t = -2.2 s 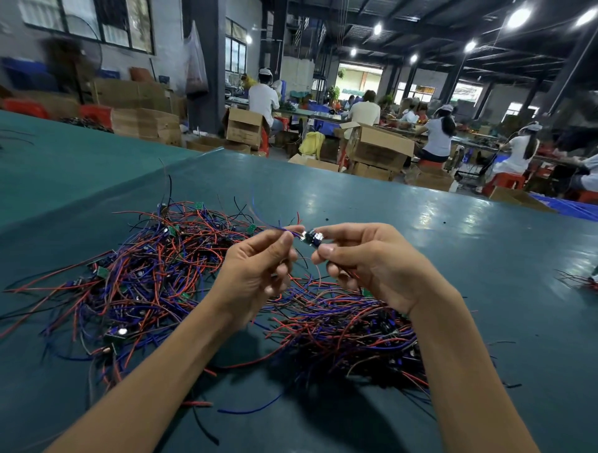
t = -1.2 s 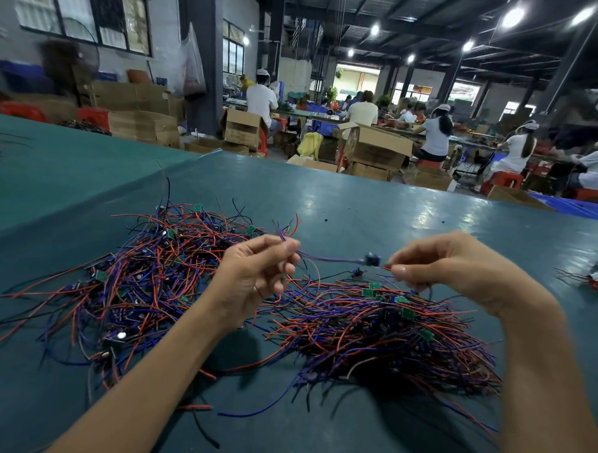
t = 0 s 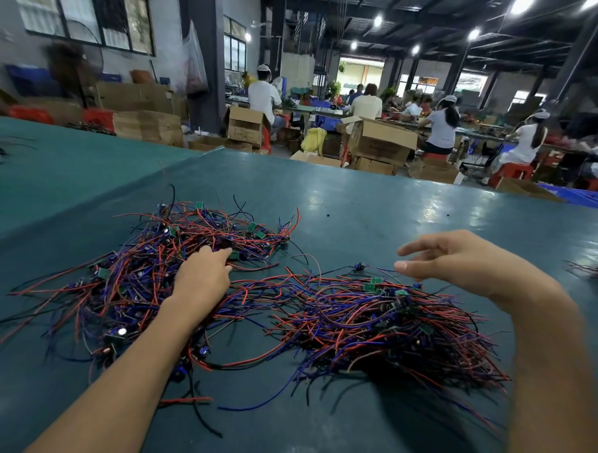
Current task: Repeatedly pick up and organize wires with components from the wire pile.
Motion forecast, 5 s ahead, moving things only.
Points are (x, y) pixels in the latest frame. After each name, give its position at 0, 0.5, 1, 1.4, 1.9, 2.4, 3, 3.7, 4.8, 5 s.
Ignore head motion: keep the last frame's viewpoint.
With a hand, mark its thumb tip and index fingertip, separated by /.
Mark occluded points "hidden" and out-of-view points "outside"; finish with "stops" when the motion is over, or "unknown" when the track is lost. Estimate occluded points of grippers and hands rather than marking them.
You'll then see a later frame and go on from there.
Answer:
small circuit board with colored wires: (234, 255) (232, 256) (244, 249) (291, 243) (299, 248) (306, 241) hidden hidden hidden hidden
small circuit board with colored wires: hidden hidden hidden hidden hidden hidden hidden hidden (290, 229) (292, 241)
left hand: (228, 263)/(226, 245) (236, 258)/(228, 256) (244, 254)/(239, 247) (285, 251)/(286, 243) (288, 256)/(289, 241) (288, 249)/(285, 238) (319, 257)/(317, 240) (225, 243)/(217, 245) (291, 200)/(295, 208) (287, 216)/(302, 220)
right hand: (392, 268)/(394, 258) (355, 275)/(360, 265) (347, 241)/(349, 247) (307, 234)/(302, 258) (304, 238)/(300, 244) (321, 226)/(313, 230) (416, 239)/(404, 250) (446, 223)/(434, 222) (292, 227)/(280, 244) (293, 238)/(285, 245)

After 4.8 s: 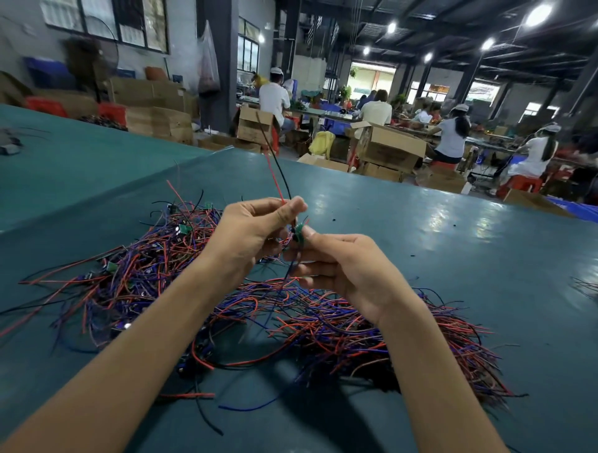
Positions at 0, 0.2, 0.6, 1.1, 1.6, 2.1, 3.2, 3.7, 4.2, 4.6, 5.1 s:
small circuit board with colored wires: (298, 234) (300, 245) (288, 258) (302, 268) (299, 262) (298, 257) (253, 240) (262, 238) (288, 250) (283, 251) (292, 259)
left hand: (302, 205)/(304, 213) (296, 221)/(310, 225) (290, 249)/(303, 255) (301, 246)/(318, 266) (298, 249)/(317, 262) (298, 246)/(315, 257) (250, 230)/(260, 235) (242, 234)/(279, 237) (276, 242)/(297, 253) (293, 259)/(279, 242) (300, 259)/(289, 249)
right hand: (301, 232)/(288, 248) (300, 242)/(293, 249) (292, 253)/(295, 260) (292, 246)/(286, 260) (316, 233)/(314, 242) (381, 209)/(368, 221) (261, 305)/(276, 338) (317, 229)/(307, 255) (303, 262)/(286, 251) (300, 284)/(289, 258) (290, 249)/(286, 246)

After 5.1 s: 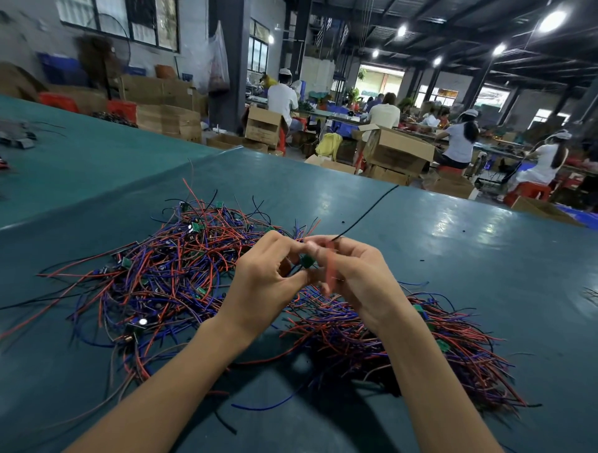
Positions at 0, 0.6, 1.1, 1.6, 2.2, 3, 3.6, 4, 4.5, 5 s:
small circuit board with colored wires: (306, 261) (392, 258) (432, 322) (414, 309) (414, 309) (414, 309) hidden hidden hidden hidden
small circuit board with colored wires: hidden hidden hidden (198, 228) (198, 228) (212, 224) (315, 243) (318, 270) (328, 274) (324, 271)
left hand: (315, 261)/(304, 250) (342, 262)/(343, 258) (352, 304)/(353, 301) (192, 268)/(181, 265) (205, 230)/(173, 242) (223, 230)/(213, 227) (311, 231)/(311, 251) (318, 261)/(318, 284) (330, 288)/(326, 285) (325, 276)/(312, 289)
right hand: (306, 251)/(301, 247) (434, 250)/(426, 252) (484, 320)/(484, 325) (524, 254)/(531, 262) (460, 247)/(453, 257) (429, 249)/(424, 258) (334, 273)/(331, 233) (312, 276)/(309, 262) (321, 265)/(319, 265) (340, 245)/(338, 255)

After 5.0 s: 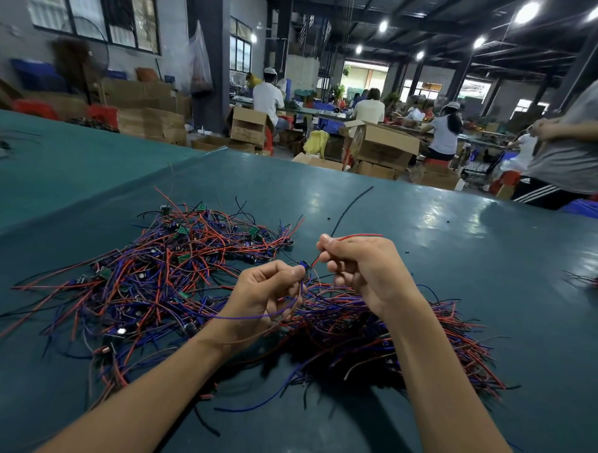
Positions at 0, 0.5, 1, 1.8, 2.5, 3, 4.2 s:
small circuit board with colored wires: (304, 268) (315, 292) (286, 259) (252, 231) (286, 244) (293, 250) (371, 285)
left hand: (306, 273)/(293, 287) (315, 300)/(296, 307) (283, 253)/(279, 266) (250, 229)/(255, 237) (286, 247)/(289, 243) (290, 255)/(293, 233) (307, 283)/(308, 278)
right hand: (320, 241)/(318, 251) (379, 227)/(375, 235) (281, 262)/(278, 287) (283, 299)/(307, 334) (315, 274)/(320, 302) (311, 260)/(310, 281) (440, 279)/(435, 280)

